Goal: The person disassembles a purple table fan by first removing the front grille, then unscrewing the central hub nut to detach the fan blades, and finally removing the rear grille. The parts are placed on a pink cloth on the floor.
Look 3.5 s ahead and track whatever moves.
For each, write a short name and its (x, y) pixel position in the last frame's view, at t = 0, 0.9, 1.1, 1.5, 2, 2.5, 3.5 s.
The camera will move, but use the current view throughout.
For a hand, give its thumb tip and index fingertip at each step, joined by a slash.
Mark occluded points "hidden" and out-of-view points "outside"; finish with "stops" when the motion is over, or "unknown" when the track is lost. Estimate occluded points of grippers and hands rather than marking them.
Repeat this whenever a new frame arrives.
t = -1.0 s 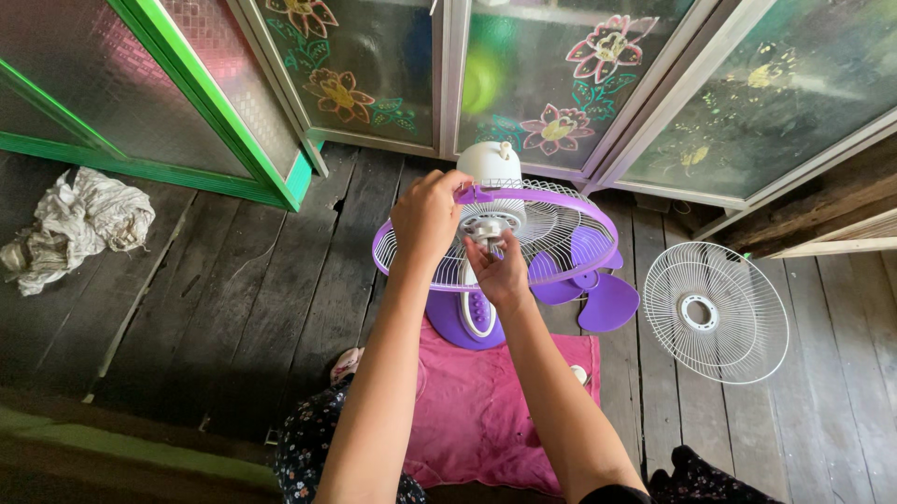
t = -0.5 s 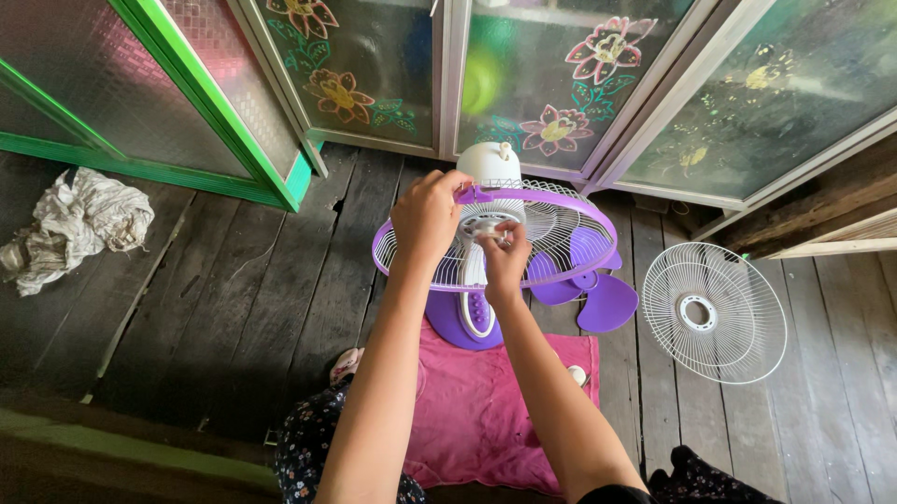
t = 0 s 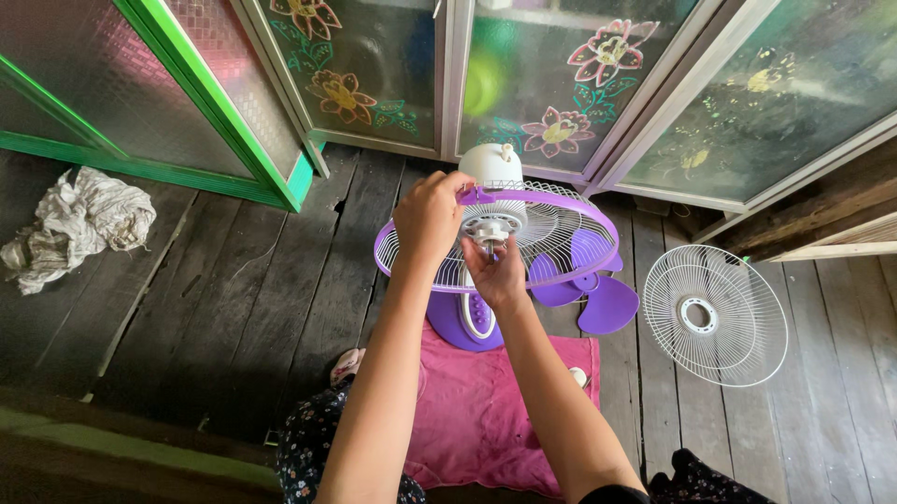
white plastic lock nut: (489, 237) (526, 303) (556, 336) (541, 372) (527, 386) (519, 385) (515, 385)
left hand: (459, 199)/(469, 181) (449, 202)/(440, 166) (428, 273)/(423, 261) (527, 380)/(522, 374) (515, 390)/(511, 396) (509, 388)/(502, 387) (527, 407)/(534, 401)
right hand: (513, 234)/(483, 234) (533, 296)/(538, 295) (565, 329)/(563, 329) (546, 372)/(537, 377) (546, 405)/(546, 395) (549, 414)/(547, 397) (546, 419)/(537, 401)

